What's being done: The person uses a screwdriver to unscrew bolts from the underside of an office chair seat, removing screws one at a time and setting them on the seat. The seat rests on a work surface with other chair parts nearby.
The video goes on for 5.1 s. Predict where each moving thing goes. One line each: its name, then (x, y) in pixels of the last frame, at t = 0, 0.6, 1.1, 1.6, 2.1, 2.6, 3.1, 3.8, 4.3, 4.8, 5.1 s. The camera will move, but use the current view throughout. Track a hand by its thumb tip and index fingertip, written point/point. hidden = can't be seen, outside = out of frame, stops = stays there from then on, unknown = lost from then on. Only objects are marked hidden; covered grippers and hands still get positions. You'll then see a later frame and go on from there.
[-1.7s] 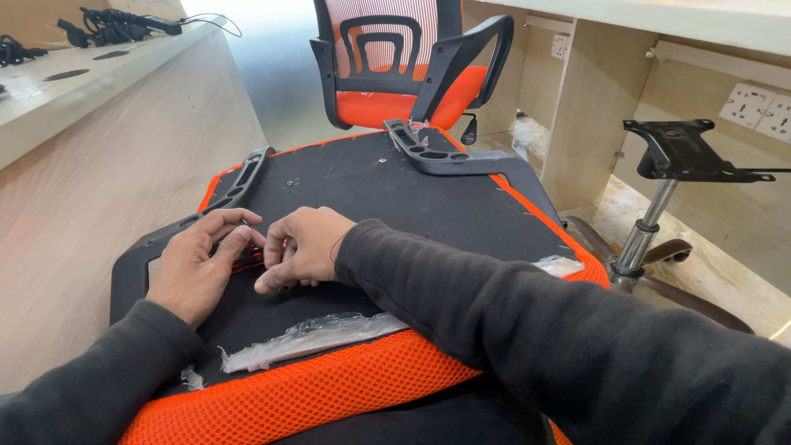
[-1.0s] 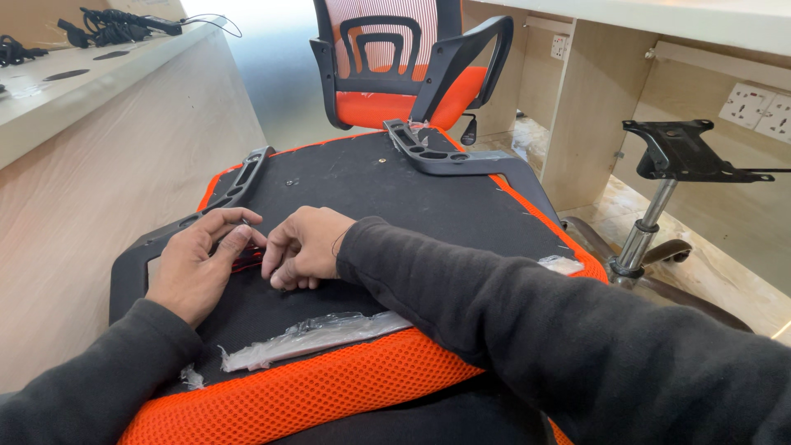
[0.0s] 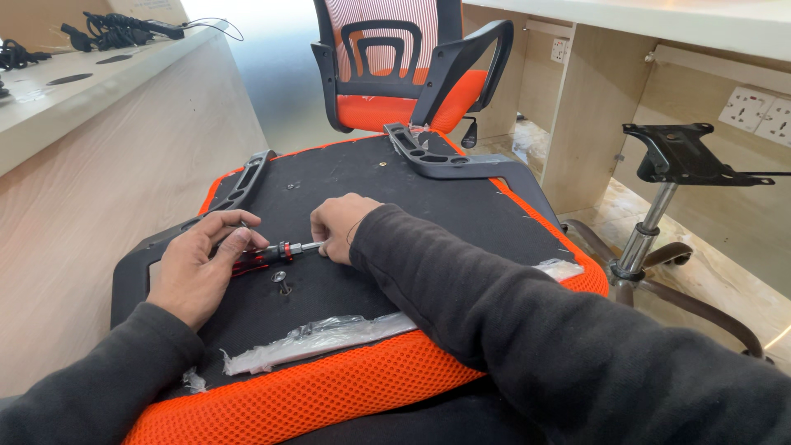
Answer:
red and black screwdriver: (277, 253) (271, 162) (250, 164) (221, 178) (220, 183) (218, 184) (227, 181) (228, 180) (221, 186) stops
bunch of loose bolts: (242, 225) (224, 252) (209, 276) (229, 274) (229, 273) (230, 273) (230, 271) (229, 270) (235, 274) stops
left hand: (245, 232)/(256, 225) (208, 249)/(205, 245) (260, 284)/(248, 278) (273, 279)/(275, 275) (272, 273)/(279, 268) (274, 270)/(286, 272) (271, 273)/(274, 270) (274, 272)/(277, 275) (277, 279)/(283, 276) stops
right hand: (326, 253)/(325, 245) (278, 218)/(279, 220) (256, 221)/(253, 223) (247, 248)/(264, 235) (240, 237)/(249, 231) (242, 227)/(234, 227) (239, 232)/(246, 227) (243, 233)/(253, 230) (240, 230)/(236, 227) stops

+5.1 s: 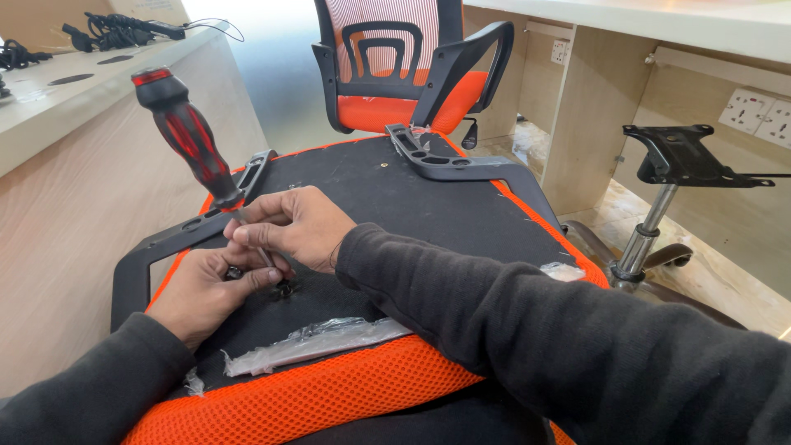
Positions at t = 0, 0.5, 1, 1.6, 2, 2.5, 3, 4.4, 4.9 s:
red and black screwdriver: (220, 184) (234, 182) (221, 184) (238, 180) (231, 186) (231, 186) (223, 194) stops
right hand: (241, 231)/(234, 231) (243, 236)/(252, 232) (245, 233)/(237, 230) (251, 233)/(248, 229) (250, 238)/(256, 231) (250, 234)/(244, 236) (247, 243)/(250, 241) (248, 239)/(246, 237) (245, 239)/(249, 231)

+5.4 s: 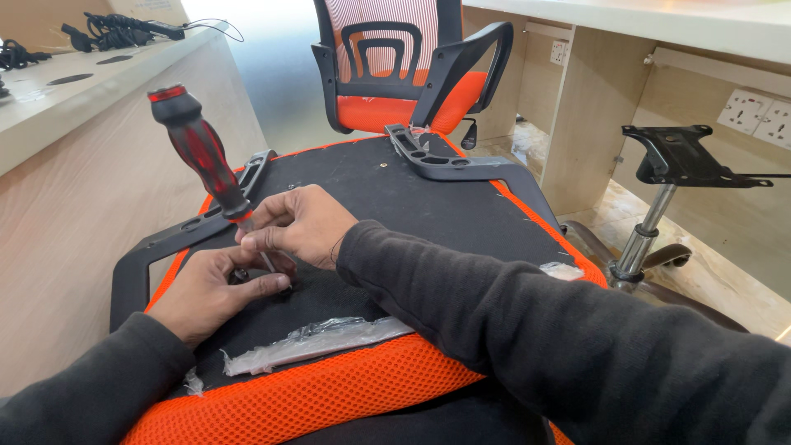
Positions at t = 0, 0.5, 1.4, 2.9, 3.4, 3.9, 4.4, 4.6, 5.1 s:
red and black screwdriver: (227, 193) (231, 193) (227, 194) (414, 181) (440, 134) (422, 146) (418, 146) (419, 143) (409, 145)
left hand: (281, 282)/(282, 278) (282, 279)/(285, 282) (279, 283)/(287, 277) (393, 169)/(408, 149) (408, 203)/(423, 212) (438, 242)/(440, 230) (437, 239)/(435, 244) (436, 237)/(435, 240) (434, 237)/(434, 233)
right hand: (246, 241)/(243, 234) (244, 240)/(245, 234) (238, 214)/(223, 210) (442, 200)/(439, 200) (433, 185)/(428, 180) (417, 201)/(418, 193) (408, 162)/(412, 152) (409, 160)/(412, 152) (415, 161)/(410, 145)

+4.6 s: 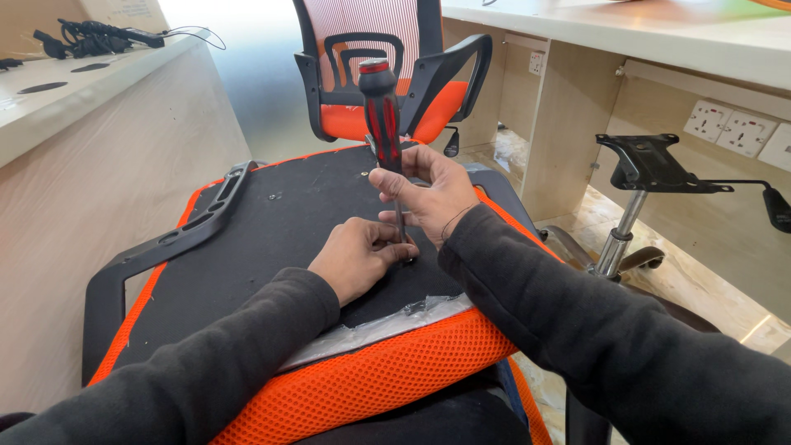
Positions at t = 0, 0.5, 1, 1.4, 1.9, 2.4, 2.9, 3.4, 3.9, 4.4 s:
red and black screwdriver: (389, 159) (380, 161) (388, 160) (389, 162) (391, 166) (398, 161) (418, 156) (401, 162) (394, 164) (415, 150)
left hand: (408, 249)/(407, 252) (406, 250)/(406, 245) (410, 246)/(414, 245) (407, 247)/(412, 243) (407, 253)/(410, 248) (406, 259)/(405, 250) (394, 241)/(399, 234) (406, 265)/(402, 253) (409, 261)/(408, 250) (407, 260)/(410, 251)
right hand: (380, 176)/(384, 167) (385, 176)/(381, 161) (385, 180)/(376, 168) (385, 198)/(377, 187) (388, 210)/(388, 205) (385, 212)/(410, 206) (403, 203)/(402, 204) (389, 218)/(399, 216) (389, 214)/(395, 215) (408, 190)/(406, 195)

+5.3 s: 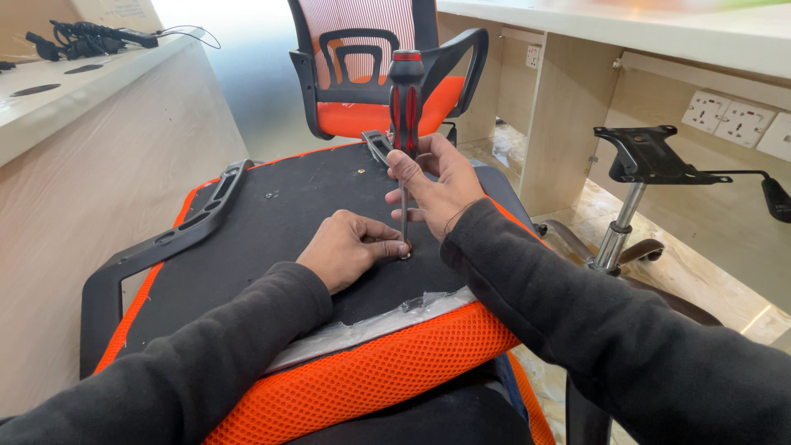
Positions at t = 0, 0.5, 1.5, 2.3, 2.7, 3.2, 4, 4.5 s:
red and black screwdriver: (405, 152) (391, 151) (384, 158) (401, 151) (389, 154) (390, 156) (391, 152) (379, 153)
right hand: (394, 156)/(401, 155) (393, 157)/(387, 157) (380, 192)/(377, 179) (395, 194)/(386, 192) (390, 198)/(392, 193) (392, 199)/(393, 192) (386, 195)/(387, 189) (385, 197)/(384, 192)

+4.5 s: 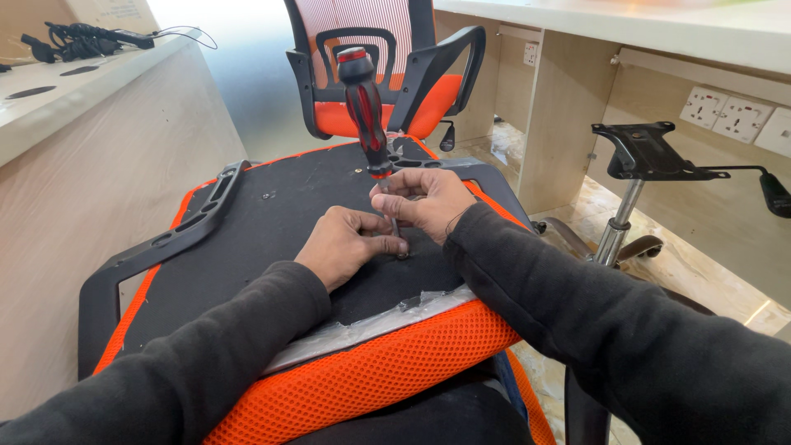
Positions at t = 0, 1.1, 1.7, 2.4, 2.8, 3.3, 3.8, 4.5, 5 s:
red and black screwdriver: (377, 155) (383, 156) (386, 154) (384, 155) (381, 159) (390, 155) (391, 154) (407, 149) (384, 154)
left hand: (402, 248)/(400, 238) (404, 256)/(392, 250) (408, 253)/(401, 248) (412, 259)/(407, 253) (412, 259)/(405, 254) (411, 261)/(405, 252) (415, 258)/(404, 256) (410, 260)/(409, 249) (409, 257)/(409, 244)
right hand: (383, 199)/(382, 193) (382, 202)/(387, 195) (389, 198)/(391, 191) (391, 196)/(388, 189) (385, 201)/(387, 196) (388, 201)/(390, 191) (389, 197)/(390, 185) (399, 195)/(390, 185) (390, 200)/(386, 189)

